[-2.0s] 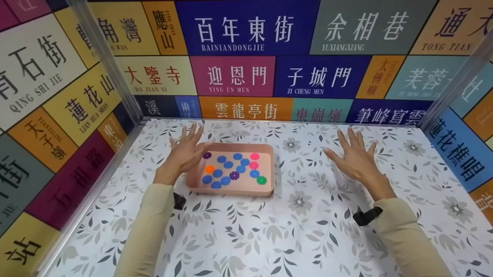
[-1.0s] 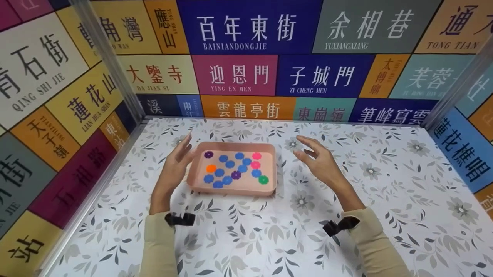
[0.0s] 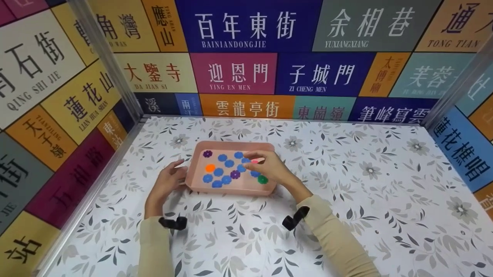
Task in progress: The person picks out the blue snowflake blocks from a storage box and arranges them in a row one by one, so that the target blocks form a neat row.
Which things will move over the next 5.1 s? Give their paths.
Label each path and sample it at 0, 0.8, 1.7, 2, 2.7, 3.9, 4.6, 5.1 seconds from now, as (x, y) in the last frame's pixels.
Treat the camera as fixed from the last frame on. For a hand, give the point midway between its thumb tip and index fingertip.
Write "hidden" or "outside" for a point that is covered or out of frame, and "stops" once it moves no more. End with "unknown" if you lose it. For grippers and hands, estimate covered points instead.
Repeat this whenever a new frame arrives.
blue snowflake block: (226, 179) (226, 179) (225, 179) (225, 180) (225, 179) (263, 152) (289, 154) (291, 158)
left hand: (189, 160) (194, 168) stops
right hand: (249, 157) (231, 172) (229, 176) (229, 177) (230, 176) (268, 151) (293, 152) (295, 156)

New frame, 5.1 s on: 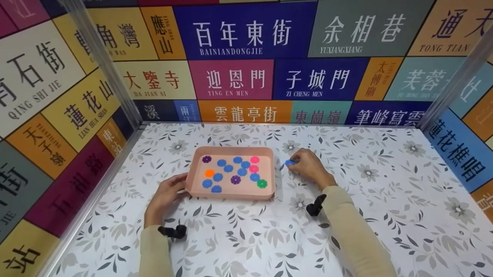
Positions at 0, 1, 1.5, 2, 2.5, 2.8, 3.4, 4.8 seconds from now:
blue snowflake block: (254, 177) (254, 177) (254, 177) (254, 177) (254, 177) (254, 177) (255, 176) (296, 155)
right hand: (294, 160) (263, 151) (259, 163) (258, 173) (258, 174) (258, 175) (258, 174) (300, 153)

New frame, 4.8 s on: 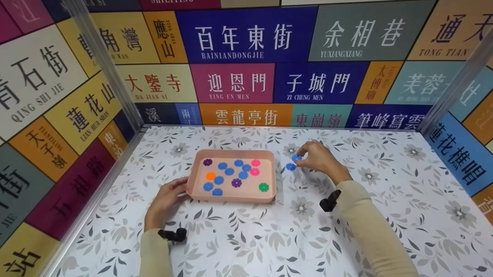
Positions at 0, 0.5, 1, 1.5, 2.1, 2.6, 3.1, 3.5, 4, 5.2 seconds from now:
blue snowflake block: (243, 175) (243, 175) (243, 175) (243, 175) (243, 175) (243, 175) (242, 175) (242, 176) (244, 174) (292, 155)
right hand: (300, 156) (305, 162) (305, 162) (281, 151) (254, 161) (248, 169) (247, 172) (248, 174) (249, 171) (296, 153)

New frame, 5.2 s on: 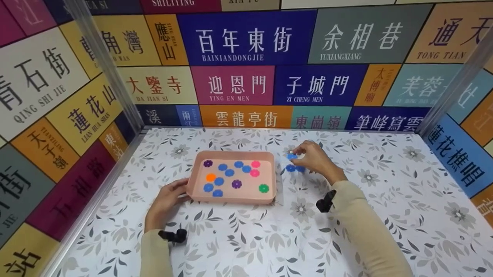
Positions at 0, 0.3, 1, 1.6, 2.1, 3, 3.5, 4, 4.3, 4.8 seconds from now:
blue snowflake block: (292, 156) (303, 159) (311, 167) stops
right hand: (296, 155) (308, 157) (315, 166) (310, 157) (277, 147) (251, 158) (250, 163) (251, 166) stops

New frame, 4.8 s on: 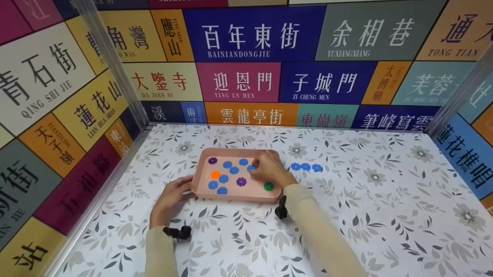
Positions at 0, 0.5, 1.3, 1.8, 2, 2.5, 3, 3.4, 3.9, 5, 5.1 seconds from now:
blue snowflake block: (251, 168) (252, 162) (296, 152) (318, 157) (323, 159) (328, 166) stops
right hand: (256, 165) (257, 160) (301, 150) (323, 155) (328, 158) (334, 165) (331, 163) (316, 150) (283, 146) (253, 150) (252, 151)

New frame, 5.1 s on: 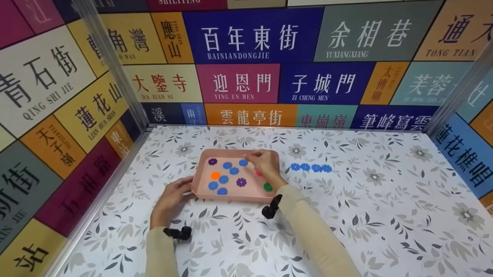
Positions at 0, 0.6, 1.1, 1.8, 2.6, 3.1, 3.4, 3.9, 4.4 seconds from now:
blue snowflake block: (243, 162) (242, 163) (243, 162) (243, 162) (262, 152) (286, 154) (304, 152) (329, 150) (338, 160)
right hand: (252, 151) (250, 157) (249, 159) (249, 161) (269, 151) (292, 152) (309, 151) (334, 148) (344, 158)

